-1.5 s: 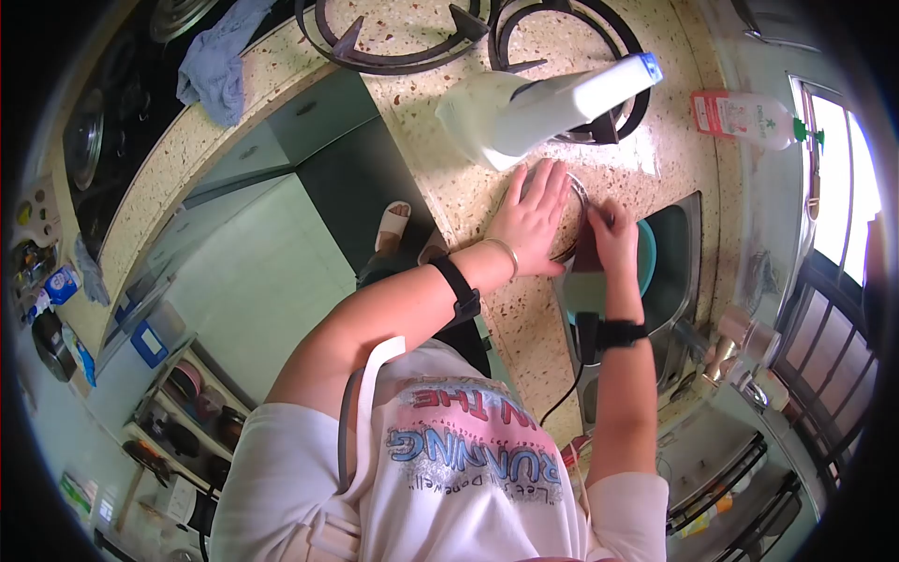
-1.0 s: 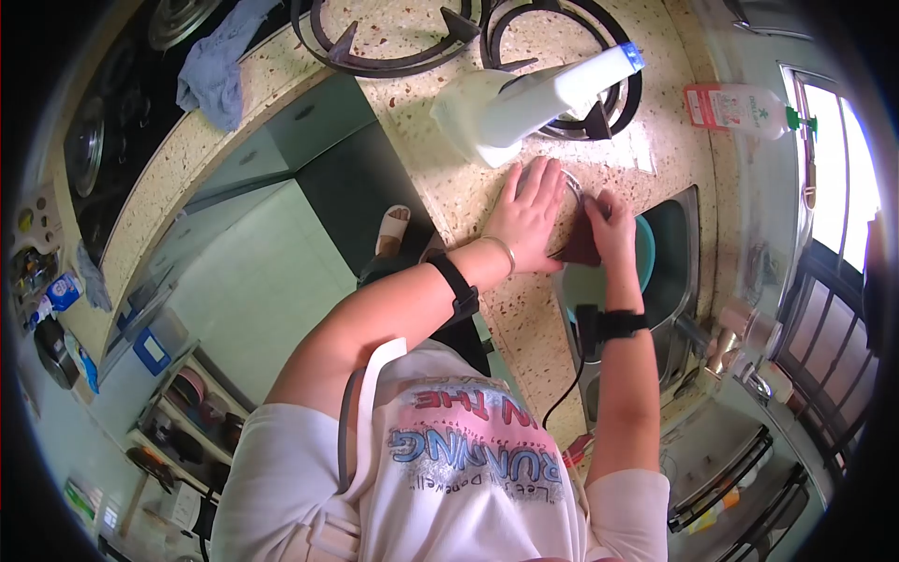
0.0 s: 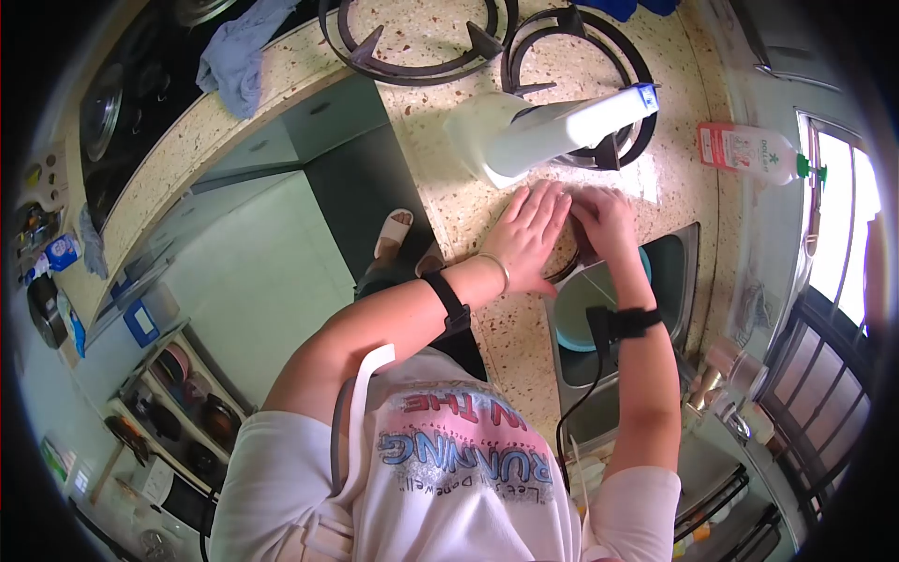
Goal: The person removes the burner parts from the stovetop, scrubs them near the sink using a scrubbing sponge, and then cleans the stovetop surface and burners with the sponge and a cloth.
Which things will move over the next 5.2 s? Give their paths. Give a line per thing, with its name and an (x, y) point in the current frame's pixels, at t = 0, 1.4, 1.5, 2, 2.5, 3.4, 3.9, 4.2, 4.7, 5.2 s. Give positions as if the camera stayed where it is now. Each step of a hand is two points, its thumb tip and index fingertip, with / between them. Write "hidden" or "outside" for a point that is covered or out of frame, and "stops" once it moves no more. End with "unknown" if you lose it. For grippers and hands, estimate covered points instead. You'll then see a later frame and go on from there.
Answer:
silver metal burner ring: (542, 236) (545, 236) (544, 234) (549, 232) (545, 233) (550, 245) (546, 271) (545, 266) stops
reddish-brown scrubbing sponge: (586, 236) (595, 256) (591, 239) (588, 241) (588, 264) (565, 325) (570, 302) (587, 271) (581, 277) (571, 299)
left hand: (555, 290)/(562, 193) (555, 286)/(562, 194) (555, 285)/(562, 194) (554, 285)/(566, 193) (553, 284)/(564, 191) (515, 293)/(600, 251) (544, 318)/(571, 233) stops
right hand: (574, 206)/(582, 201) (585, 234)/(595, 230) (581, 214)/(591, 212) (576, 207)/(585, 203) (581, 237)/(589, 234) (578, 313)/(578, 313) (573, 276)/(578, 279) (591, 246)/(603, 254) (578, 251)/(590, 255) (571, 275)/(583, 279)

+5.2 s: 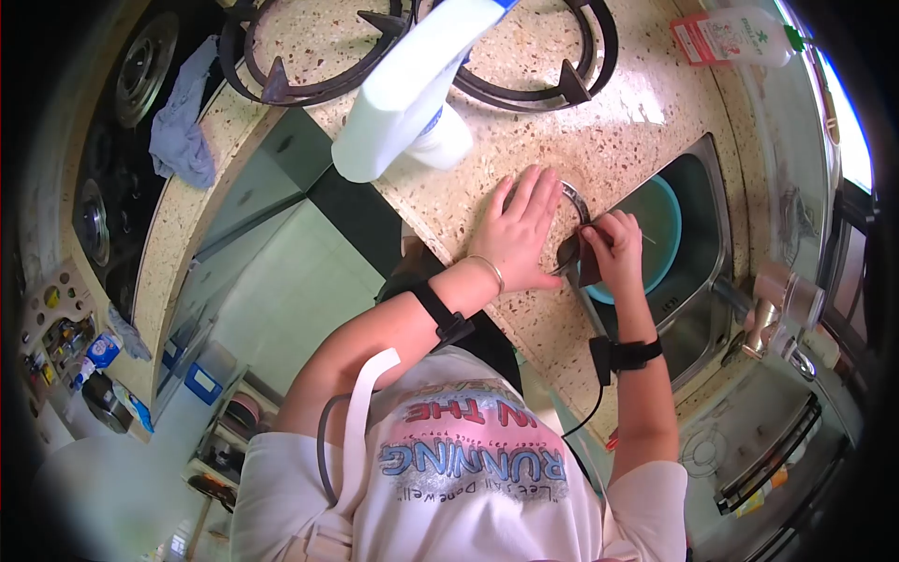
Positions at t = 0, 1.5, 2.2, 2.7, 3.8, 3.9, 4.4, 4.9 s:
reddish-brown scrubbing sponge: (589, 257) (608, 209) (603, 199) (605, 207) (606, 227) (603, 210) (591, 187) (608, 203)
left hand: (556, 281)/(556, 182) (562, 266)/(546, 161) (565, 263)/(542, 161) stops
right hand: (582, 231)/(596, 232) (598, 206)/(608, 197) (582, 189)/(587, 174) (586, 189)/(595, 181) (590, 190)/(597, 182) (581, 176)/(589, 167) (567, 165)/(575, 156) (586, 187)/(592, 175)

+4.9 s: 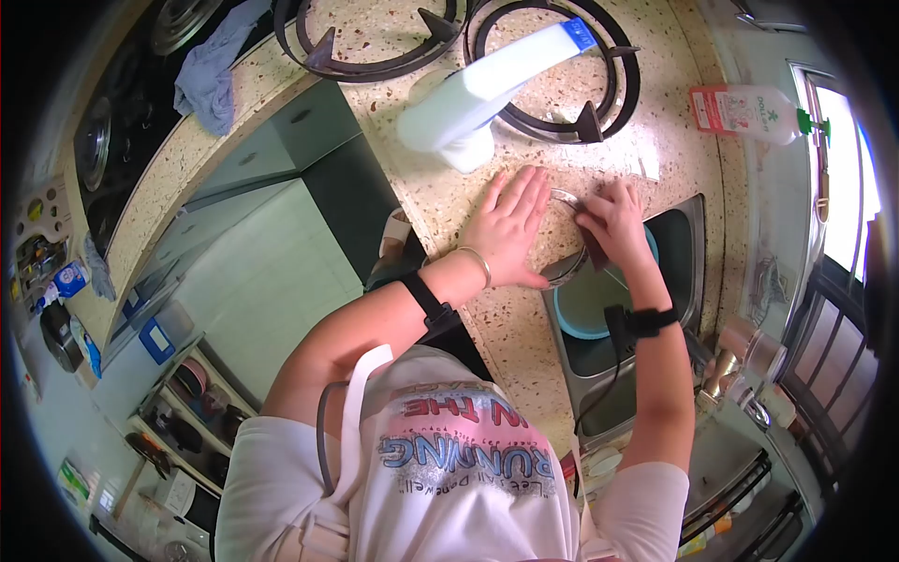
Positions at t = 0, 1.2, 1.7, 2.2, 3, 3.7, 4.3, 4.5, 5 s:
silver metal burner ring: hidden (538, 216) (532, 216) (545, 242) (518, 208) (513, 210) (510, 212) (514, 211) (517, 229)
reddish-brown scrubbing sponge: (596, 239) (560, 271) (578, 243) (622, 229) (585, 302) (566, 224) (553, 261) (564, 206) (580, 265)
right hand: (578, 220)/(587, 210) (568, 233)/(580, 238) (582, 211)/(592, 216) (652, 226)/(646, 221) (602, 287)/(602, 283) (563, 201)/(577, 212) (555, 233)/(566, 245) (568, 172)/(579, 184) (599, 242)/(596, 241)

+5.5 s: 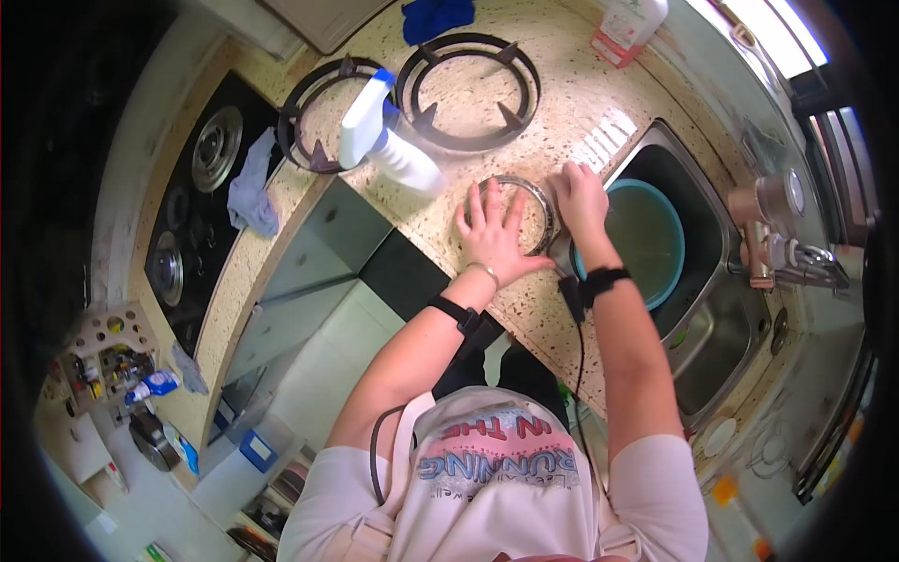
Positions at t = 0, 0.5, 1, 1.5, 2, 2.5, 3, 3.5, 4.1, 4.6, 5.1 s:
silver metal burner ring: (511, 219) (553, 248) (630, 239) (633, 235) (626, 232) (645, 232) (537, 195) (518, 216) (517, 196) stops
reddish-brown scrubbing sponge: (559, 200) (555, 160) (555, 160) (555, 160) (555, 160) (555, 160) (555, 160) (590, 171) (560, 194) (558, 184) (570, 210)
left hand: (546, 259)/(515, 186) (526, 228)/(519, 216) (619, 230)/(599, 208) (625, 197)/(624, 210) (612, 198)/(613, 217) (654, 230)/(649, 229) (501, 186)/(505, 193) (480, 205)/(481, 185) (549, 239)/(515, 157) (543, 238)/(515, 161) unknown
right hand: (550, 180)/(564, 180) (574, 249)/(586, 230) (659, 229)/(648, 232) (659, 232)/(656, 225) (647, 234)/(637, 234) (643, 246)/(641, 229) (576, 179)/(570, 145) (602, 163)/(610, 151) (552, 187)/(559, 169) (549, 178)/(556, 173) (557, 197)/(566, 190)

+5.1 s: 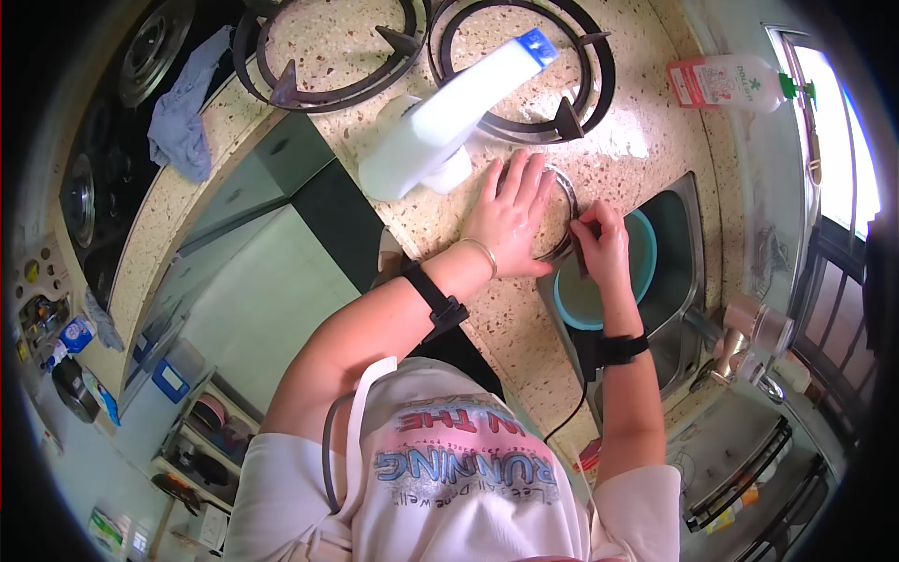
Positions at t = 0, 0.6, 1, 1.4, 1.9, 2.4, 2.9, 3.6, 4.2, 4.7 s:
reddish-brown scrubbing sponge: (582, 242) (579, 209) (582, 225) (590, 247) (594, 199) (594, 194) (608, 194) (567, 265) (591, 241) (569, 264)
right hand: (574, 222)/(587, 221) (569, 184)/(581, 181) (573, 225)/(611, 186) (581, 249)/(602, 223) (568, 210)/(589, 220) (572, 199)/(587, 212) (583, 192)/(595, 209) (545, 257)/(545, 276) (565, 237)/(567, 260) (549, 252)/(549, 272)

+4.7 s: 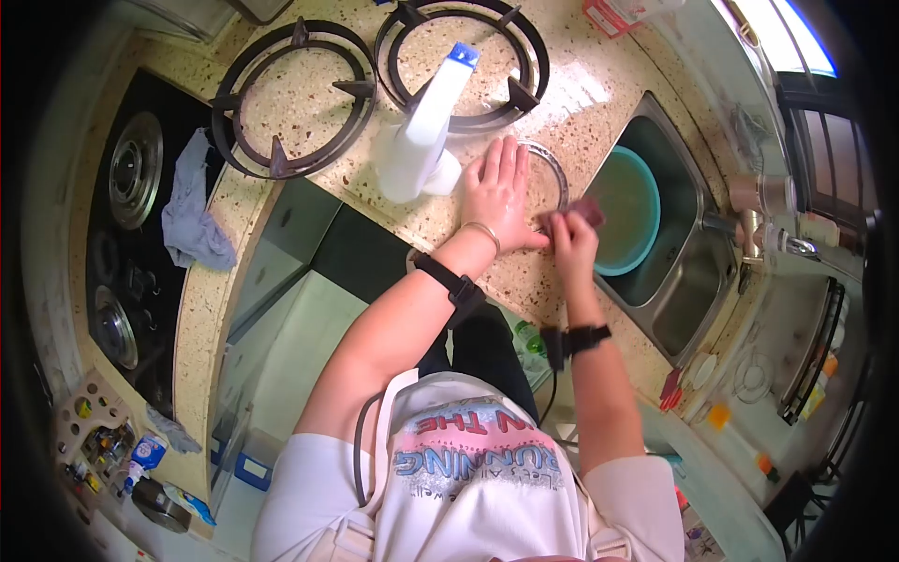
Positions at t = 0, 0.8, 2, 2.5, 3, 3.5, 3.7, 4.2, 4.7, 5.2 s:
reddish-brown scrubbing sponge: (576, 216) (656, 219) (163, 130) (148, 171) (162, 119) (146, 111) (144, 115) (131, 128) (123, 144) (127, 140)
right hand: (555, 212)/(562, 230) (661, 243)/(670, 191) (162, 143)/(157, 126) (153, 173)/(144, 172) (158, 119)/(150, 117) (146, 122)/(141, 114) (143, 124)/(138, 117) (132, 137)/(128, 131) (124, 150)/(120, 145) (129, 141)/(124, 140)

